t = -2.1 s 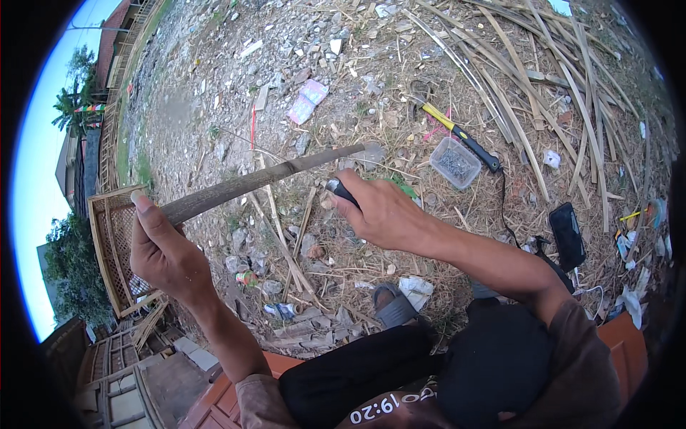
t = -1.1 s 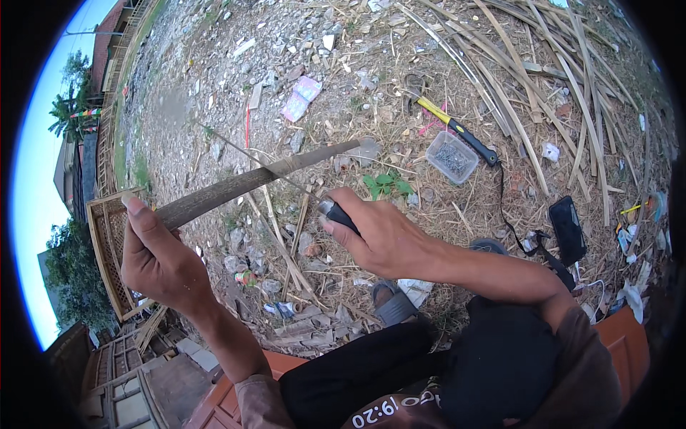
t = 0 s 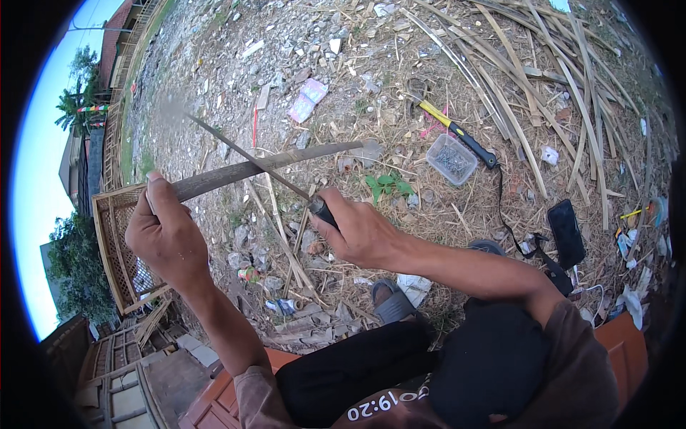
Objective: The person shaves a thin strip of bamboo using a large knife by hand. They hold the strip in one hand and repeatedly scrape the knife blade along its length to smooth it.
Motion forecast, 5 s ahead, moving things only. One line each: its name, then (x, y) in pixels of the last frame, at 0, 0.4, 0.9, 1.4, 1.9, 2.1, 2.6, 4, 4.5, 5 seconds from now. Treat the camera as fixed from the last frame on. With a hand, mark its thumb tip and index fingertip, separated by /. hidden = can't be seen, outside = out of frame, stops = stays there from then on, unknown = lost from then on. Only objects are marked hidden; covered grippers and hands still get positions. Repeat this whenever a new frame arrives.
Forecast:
bamboo strip: (253, 167) (260, 171) (264, 162) (259, 159) (258, 162) (258, 169) (258, 178) (261, 191) (266, 182) (268, 174)
large black-handled knife: (266, 169) (316, 152) (284, 150) (271, 150) (275, 165) (280, 160) (333, 161) (287, 172) (343, 154) (351, 149)
left hand: (148, 171)/(181, 205) (145, 172)/(179, 209) (144, 175)/(177, 212) (141, 166)/(174, 204) (140, 169)/(175, 209) (139, 178)/(173, 214) (155, 190)/(187, 214) (217, 226)/(195, 227) (198, 219)/(180, 219) (189, 216)/(173, 215)
right hand: (321, 211)/(329, 196) (340, 202)/(350, 190) (318, 209)/(327, 196) (310, 208)/(319, 195) (323, 202)/(333, 195) (316, 203)/(332, 196) (339, 192)/(353, 186) (339, 207)/(352, 198) (360, 185)/(370, 179) (375, 175)/(384, 173)

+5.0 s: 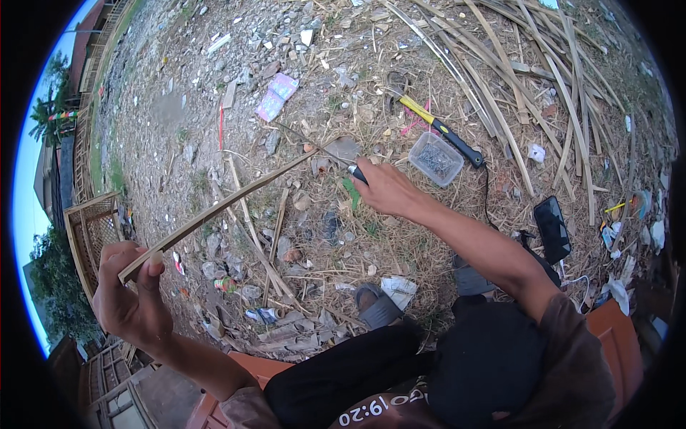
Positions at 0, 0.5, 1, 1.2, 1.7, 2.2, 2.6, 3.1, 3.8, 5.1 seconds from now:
bamboo strip: (236, 196) (232, 188) (214, 190) (210, 207) (209, 189) (205, 189) (218, 181) (222, 191) (220, 198) (226, 190)
large black-handled knife: (326, 151) (344, 150) (337, 144) (347, 146) (357, 144) (363, 143) (295, 171) (253, 184) (246, 185) (342, 161)
left hand: (152, 257)/(136, 256) (138, 257)/(130, 245) (108, 268)/(109, 249) (103, 253)/(102, 241) (106, 195)/(112, 193) (100, 166)/(69, 201) (87, 173)/(73, 176) (88, 215)/(81, 193) (85, 229)/(79, 200) (88, 227)/(85, 201)
right hand: (353, 180)/(363, 176) (371, 178)/(380, 174) (363, 176)/(374, 176) (374, 176)/(385, 178) (382, 184)/(398, 187) (388, 189)/(400, 188) (333, 219)/(339, 201) (297, 223)/(306, 209) (306, 212)/(315, 201) (370, 193)/(377, 187)

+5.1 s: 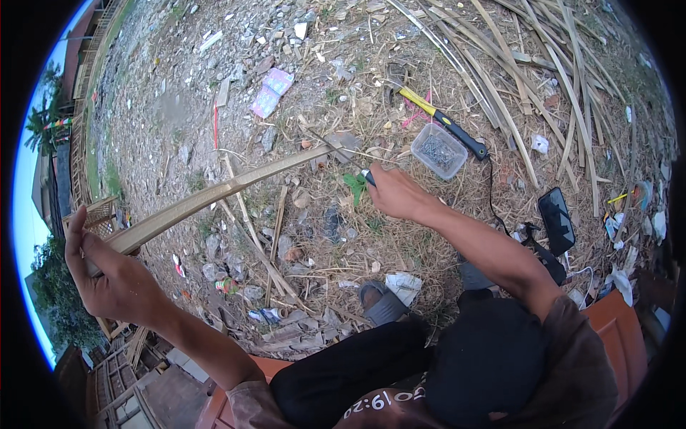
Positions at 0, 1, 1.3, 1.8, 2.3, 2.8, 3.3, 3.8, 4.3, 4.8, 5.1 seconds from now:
bamboo strip: (223, 190) (212, 194) (218, 219) (228, 220) (228, 213) (232, 211) (233, 206) (228, 207) (228, 204) (218, 214) (217, 216)
large black-handled knife: (343, 154) (358, 159) (272, 194) (247, 207) (281, 177) (303, 167) (334, 156) (341, 152) (363, 157) (232, 214) (235, 207)
left hand: (81, 238)/(76, 211) (84, 239)/(87, 208) (101, 268)/(128, 267) (102, 278)/(132, 278) (99, 274)/(126, 271) (97, 267)/(124, 270) (100, 268)/(127, 270) (94, 265)/(122, 266) (93, 260)/(117, 260) (103, 273)/(120, 277) (110, 277)/(126, 279)
right hand: (373, 187)/(379, 180) (376, 182)/(386, 178) (307, 222)/(314, 206) (302, 233)/(317, 219) (316, 216)/(331, 205) (332, 195)/(345, 188) (348, 188)/(359, 182) (366, 177)/(373, 172) (384, 178)/(393, 173) (297, 240)/(312, 224) (300, 246)/(316, 229)

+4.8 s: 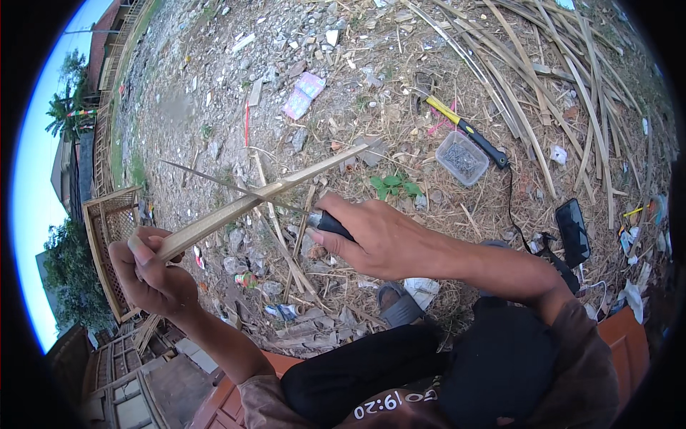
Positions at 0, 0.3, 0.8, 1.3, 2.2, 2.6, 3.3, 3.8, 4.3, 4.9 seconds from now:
bamboo strip: (255, 198) (255, 200) (265, 208) (261, 206) (266, 205) (262, 207) (267, 205) (260, 209) (256, 216) (351, 153)
large black-handled knife: (268, 201) (272, 194) (280, 197) (261, 197) (292, 185) (306, 164) (336, 176) (339, 158) (426, 130) outside
left hand: (133, 242)/(150, 248) (141, 245)/(156, 250) (145, 243)/(161, 252) (148, 247)/(166, 256) (155, 238)/(166, 243) (151, 238)/(163, 249) (153, 256)/(162, 262) (156, 260)/(161, 256) (166, 283)/(167, 275) (344, 262)/(334, 260)
right hand: (328, 230)/(343, 216) (330, 235)/(346, 221) (327, 232)/(343, 219) (331, 227)/(345, 215) (340, 219)/(355, 203) (354, 212)/(369, 199) (352, 205)/(367, 197) (370, 192)/(385, 191) (426, 159)/(428, 159) (319, 35)/(359, 18)

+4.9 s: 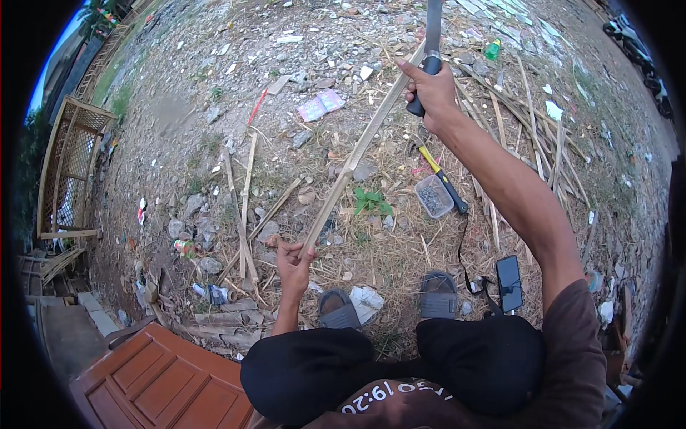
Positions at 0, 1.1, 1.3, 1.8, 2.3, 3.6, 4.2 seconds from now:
bamboo strip: (355, 159) (306, 104) (312, 98) (326, 97) (318, 84) (342, 88) (344, 88)
large black-handled knife: (433, 38) (410, 66) (410, 37) outside (460, 24) (361, 1) (366, 1)
left hand: (311, 249)/(300, 245) (292, 67)/(296, 64) (311, 66)/(316, 70) (342, 82)/(334, 97) (295, 53)/(328, 79) (327, 63)/(355, 81) (332, 62)/(357, 77)
right hand: (397, 62)/(421, 67) (402, 88)/(399, 91) (405, 72)/(404, 69) (374, 15)/(387, 40) (446, 37)/(447, 40) (390, 51)/(382, 38) (394, 50)/(385, 40)

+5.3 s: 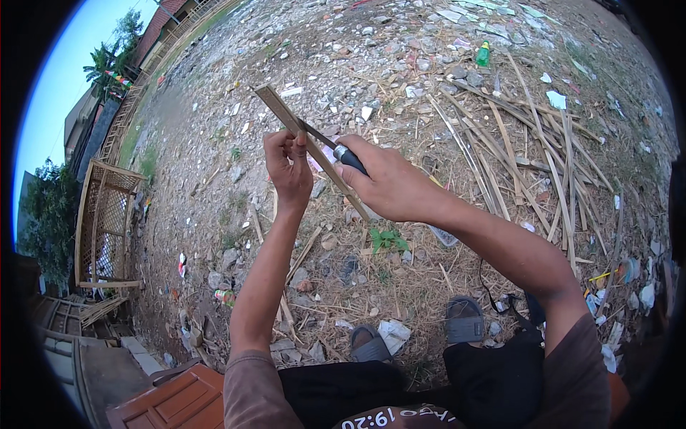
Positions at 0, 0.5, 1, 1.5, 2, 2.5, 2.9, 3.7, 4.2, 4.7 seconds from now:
bamboo strip: (316, 153) (308, 155) (309, 153) (312, 151) (300, 167) (310, 177) (314, 183) stops
large black-handled knife: (325, 140) (347, 183) (378, 210) (445, 158) (364, 198) (316, 198) (311, 198) (328, 199) (345, 196) (346, 199)
left hand: (302, 136)/(297, 135) (292, 135)/(287, 135) (280, 128)/(275, 125) (287, 124)/(262, 116) (243, 131)/(268, 145) (252, 157)/(267, 175) (257, 163)/(271, 181) (269, 165)/(280, 180) (265, 166)/(276, 179) (263, 166)/(275, 182)
right hand: (345, 167)/(348, 152) (366, 205)/(367, 194) (397, 228)/(401, 223) (444, 187)/(451, 175) (368, 221)/(375, 216) (342, 234)/(352, 226) (345, 235)/(353, 226) (362, 238)/(365, 227) (365, 235)/(367, 224) (370, 233)/(373, 224)

